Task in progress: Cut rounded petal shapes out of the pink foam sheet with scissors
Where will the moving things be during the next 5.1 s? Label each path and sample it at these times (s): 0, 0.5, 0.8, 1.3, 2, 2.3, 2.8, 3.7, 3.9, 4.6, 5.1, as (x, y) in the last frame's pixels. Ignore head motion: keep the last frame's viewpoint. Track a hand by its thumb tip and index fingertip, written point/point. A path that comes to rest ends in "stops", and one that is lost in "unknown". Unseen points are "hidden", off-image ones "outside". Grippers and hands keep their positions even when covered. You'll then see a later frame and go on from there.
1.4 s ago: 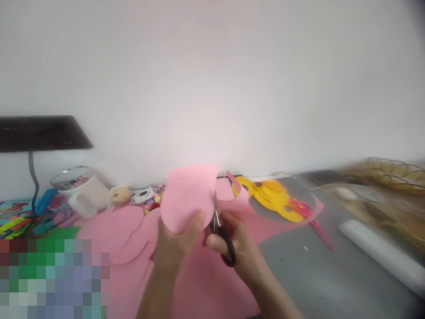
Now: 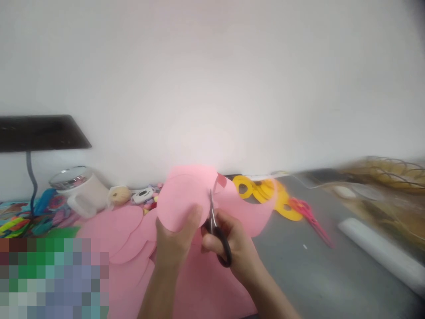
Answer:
left hand: (201, 207)/(195, 203) (199, 205)/(196, 206) (198, 206)/(195, 208) (195, 205)/(189, 207) (200, 207)/(200, 218) (199, 207)/(196, 202) (197, 207)/(195, 207) (201, 205)/(199, 209) (199, 206)/(198, 207) (199, 204)/(195, 205) (203, 206)/(200, 221)

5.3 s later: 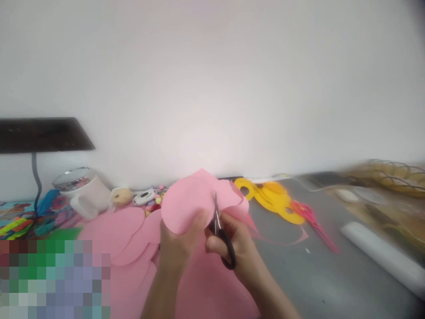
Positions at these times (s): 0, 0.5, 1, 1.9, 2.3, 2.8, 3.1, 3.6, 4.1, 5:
left hand: (203, 208)/(202, 211) (204, 210)/(199, 212) (203, 209)/(201, 213) (199, 208)/(194, 212) (204, 207)/(200, 210) (205, 208)/(205, 211) (205, 208)/(204, 212) (200, 206)/(197, 211) (204, 209)/(206, 221) (202, 207)/(203, 213)
right hand: (199, 240)/(212, 235) (199, 243)/(212, 242) (201, 243)/(215, 238) (201, 245)/(214, 242) (196, 245)/(212, 239) (200, 244)/(214, 238) (202, 244)/(216, 242) (196, 246)/(213, 245) (199, 243)/(212, 243) (195, 247)/(215, 248)

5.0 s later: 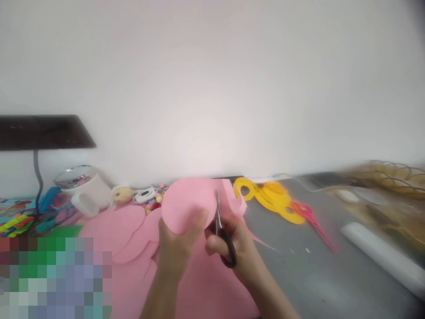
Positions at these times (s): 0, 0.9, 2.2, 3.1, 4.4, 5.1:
black-handled scissors: (220, 229) (221, 229) (219, 229) (210, 242) (212, 232) (218, 224)
round pink foam piece: (189, 205) (190, 206) (188, 205) (166, 196) (178, 199) (189, 201)
left hand: (203, 205)/(203, 212) (204, 207)/(203, 206) (202, 208)/(201, 212) (185, 197)/(183, 202) (191, 198)/(194, 197) (199, 199)/(201, 211)
right hand: (196, 245)/(215, 246) (205, 237)/(219, 236) (204, 241)/(217, 236) (200, 281)/(191, 246) (196, 246)/(197, 236) (203, 236)/(205, 231)

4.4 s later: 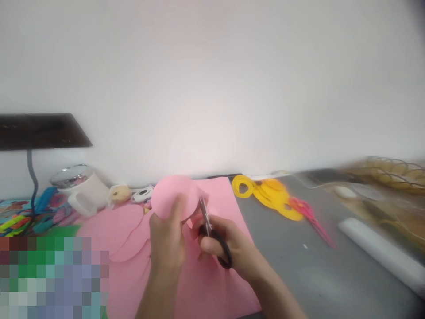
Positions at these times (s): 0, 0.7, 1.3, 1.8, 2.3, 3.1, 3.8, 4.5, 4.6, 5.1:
black-handled scissors: (209, 230) (215, 223) (214, 222) (214, 223) (214, 223) (216, 222) (215, 222) (218, 221) (215, 223) (223, 217)
round pink foam piece: (175, 198) (186, 200) (185, 199) (185, 199) (183, 198) (187, 199) (186, 197) (183, 196) (183, 196) (189, 198)
left hand: (187, 197)/(191, 196) (196, 198)/(199, 210) (195, 198)/(197, 214) (195, 198)/(193, 214) (194, 198)/(191, 213) (198, 202)/(193, 210) (195, 199)/(191, 215) (191, 199)/(176, 223) (192, 199)/(179, 221) (197, 202)/(192, 219)
right hand: (193, 245)/(195, 234) (200, 235)/(202, 230) (200, 236)/(206, 234) (203, 235)/(203, 232) (203, 234)/(202, 232) (203, 233)/(205, 228) (204, 232)/(205, 232) (204, 227)/(203, 224) (201, 233)/(200, 223) (209, 216)/(209, 215)

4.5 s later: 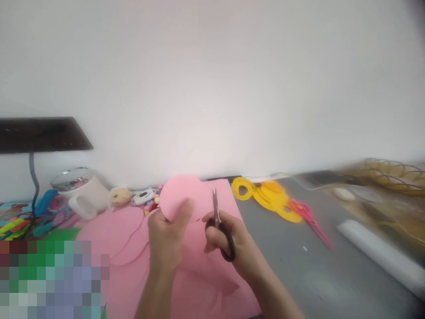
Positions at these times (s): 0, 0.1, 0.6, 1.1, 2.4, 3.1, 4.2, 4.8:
black-handled scissors: (218, 223) (215, 225) (223, 220) (233, 215) (222, 222) (221, 222) (222, 223) (230, 217)
round pink foam piece: (183, 198) (184, 199) (190, 200) (196, 201) (195, 199) stops
left hand: (192, 201)/(177, 226) (193, 202)/(180, 224) (198, 204)/(192, 222) (201, 204)/(196, 218) (194, 201)/(192, 217) (193, 202)/(191, 221) (193, 203)/(189, 223) (191, 201)/(188, 218)
right hand: (204, 230)/(204, 226) (202, 235)/(201, 225) (209, 218)/(209, 217) (212, 213)/(218, 206) (204, 228)/(213, 235) (204, 233)/(216, 234) (209, 234)/(215, 237) (213, 216)/(215, 217)

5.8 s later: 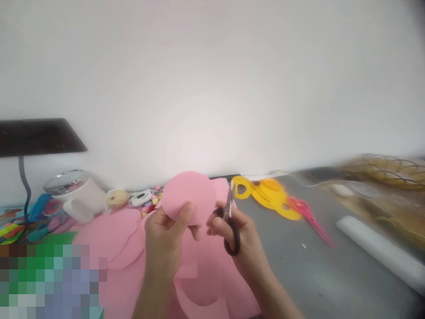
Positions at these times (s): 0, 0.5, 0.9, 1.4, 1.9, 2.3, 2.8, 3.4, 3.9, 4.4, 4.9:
black-handled scissors: (227, 218) (223, 224) (240, 213) (224, 224) (232, 218) (217, 232) (218, 230) (218, 230) (217, 230) (215, 233) (215, 233)
round pink foam piece: (189, 198) (188, 198) (205, 202) (189, 203) (185, 201) (186, 204) (187, 205) (188, 205) (186, 205) stops
left hand: (195, 203)/(194, 218) (196, 204)/(194, 219) (208, 210)/(204, 215) (196, 203)/(191, 216) (197, 202)/(195, 215) (200, 209)/(190, 223) (200, 207)/(194, 218) (201, 208)/(194, 221) (199, 209)/(190, 226) (196, 203)/(190, 221) (196, 203)/(189, 225)
right hand: (211, 216)/(210, 213) (203, 228)/(207, 231) (219, 213)/(224, 211) (204, 229)/(210, 224) (211, 218)/(214, 210) (197, 248)/(201, 238) (198, 245)/(208, 239) (197, 241)/(211, 239) (197, 240)/(203, 239) (196, 253)/(200, 236) (195, 251)/(202, 238)

